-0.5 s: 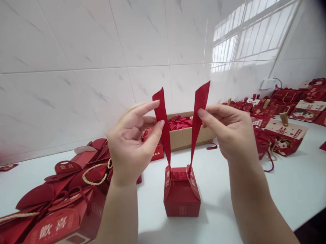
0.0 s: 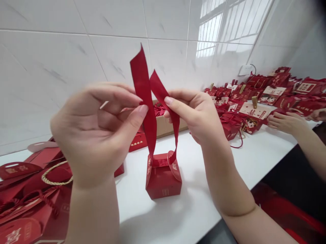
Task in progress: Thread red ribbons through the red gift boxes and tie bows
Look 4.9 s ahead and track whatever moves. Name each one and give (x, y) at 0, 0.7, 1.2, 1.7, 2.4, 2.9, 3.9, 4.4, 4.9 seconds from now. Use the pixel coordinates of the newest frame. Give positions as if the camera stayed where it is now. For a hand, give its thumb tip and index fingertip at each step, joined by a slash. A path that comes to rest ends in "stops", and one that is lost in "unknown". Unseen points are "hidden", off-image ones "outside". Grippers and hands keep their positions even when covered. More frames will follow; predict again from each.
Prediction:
small red gift box: (164, 178) (164, 178) (164, 178) (164, 178) (164, 178) (164, 178) (169, 181) (167, 189) (168, 188)
red satin ribbon: (150, 122) (154, 115) (157, 112) (153, 133) (157, 125) (146, 115) (168, 168) (165, 172) (166, 169)
left hand: (148, 109)/(143, 96) (158, 112)/(142, 91) (162, 120)/(163, 114) (149, 132)/(147, 142) (151, 133)/(158, 131) (137, 112)/(128, 102) (90, 182)/(101, 173) (155, 176)/(156, 166) (164, 177)/(164, 167)
right hand: (165, 97)/(160, 97) (154, 104)/(148, 117) (161, 102)/(159, 113) (160, 133)/(169, 142) (164, 125)/(178, 131) (156, 112)/(155, 121) (226, 162)/(234, 171) (185, 177)/(178, 150) (171, 177)/(162, 158)

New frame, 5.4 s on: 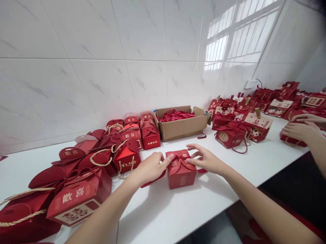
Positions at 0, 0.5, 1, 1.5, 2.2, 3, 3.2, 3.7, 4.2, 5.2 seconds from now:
red satin ribbon: (179, 158) (181, 158) (183, 160) (189, 152) (193, 159) (186, 152) (186, 151) (187, 155) (187, 153) (184, 150)
left hand: (173, 157)/(164, 165) (174, 158)/(164, 166) (172, 158)/(163, 163) (170, 158)/(168, 155) (191, 148)/(189, 149) (185, 144)/(185, 145) (183, 143)/(178, 145) (181, 158)/(166, 162) (188, 140)/(191, 134) (185, 156)/(181, 149)
right hand: (186, 159)/(186, 147) (191, 160)/(198, 163) (195, 162)/(200, 167) (199, 155)/(190, 150) (188, 154)/(184, 149) (185, 152)/(185, 153) (185, 152)/(186, 153) (185, 154)/(187, 153) (183, 159)/(184, 165) (185, 153)/(189, 152)

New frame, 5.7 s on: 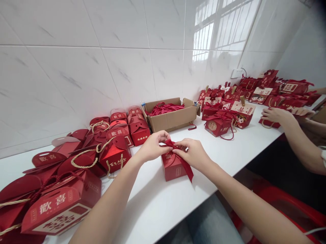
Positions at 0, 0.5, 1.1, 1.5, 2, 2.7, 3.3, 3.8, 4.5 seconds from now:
left hand: (172, 149)/(170, 143) (172, 147)/(172, 142) (176, 150)/(176, 150) (171, 148)/(174, 149) (170, 149)/(174, 148) (170, 146)/(174, 142) (171, 147)/(174, 143) (175, 152)/(172, 152) (177, 149)/(168, 148)
right hand: (174, 151)/(171, 149) (173, 148)/(175, 153) (176, 146)/(176, 153) (181, 145)/(179, 148) (182, 141)/(177, 140) (185, 148)/(173, 151) (185, 147)/(174, 146) (182, 146)/(178, 145) (177, 145)/(178, 146)

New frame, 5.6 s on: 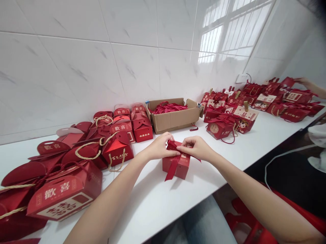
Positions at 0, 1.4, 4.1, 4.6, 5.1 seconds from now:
small red gift box: (176, 163) (182, 163) (211, 134) (207, 127) (207, 127)
red satin ribbon: (175, 148) (186, 150) (215, 125) (211, 119) (211, 119)
red gift box with red cord handles: (65, 192) (65, 192) (75, 192) (85, 201) (120, 175)
left hand: (180, 154)/(174, 146) (185, 151)/(168, 147) (74, 182)/(25, 174) (97, 207)/(52, 199) unknown
right hand: (178, 149)/(183, 152) (187, 142)/(195, 144) (208, 138)/(218, 126) unknown

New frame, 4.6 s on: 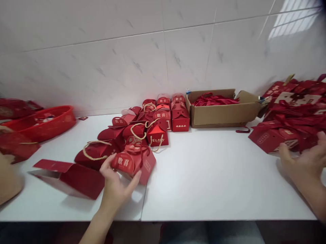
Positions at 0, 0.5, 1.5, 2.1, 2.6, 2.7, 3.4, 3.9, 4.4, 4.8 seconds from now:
red gift box with red cord handles: (134, 163) (159, 153) (201, 137) (201, 137) (201, 137) (201, 137) (203, 140) (203, 141) (202, 141) (202, 138)
red satin ribbon: hidden hidden (232, 109) (233, 112) (216, 140) (217, 139) (223, 142) stops

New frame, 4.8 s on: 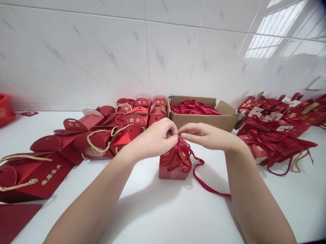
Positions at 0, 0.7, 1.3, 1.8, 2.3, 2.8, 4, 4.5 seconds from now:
red satin ribbon: (196, 166) (197, 139) (195, 139) (194, 138) (186, 159) (187, 162) stops
left hand: (178, 137)/(176, 139) (170, 153)/(161, 146) (162, 173)/(160, 179) (171, 165)/(154, 164) (160, 156)/(152, 164) stops
right hand: (182, 139)/(180, 140) (248, 87)/(234, 94) (252, 83)/(224, 87) (239, 90)/(228, 95) (174, 139)/(177, 144) (170, 143)/(173, 147) (168, 143)/(171, 148) (167, 144)/(167, 148)

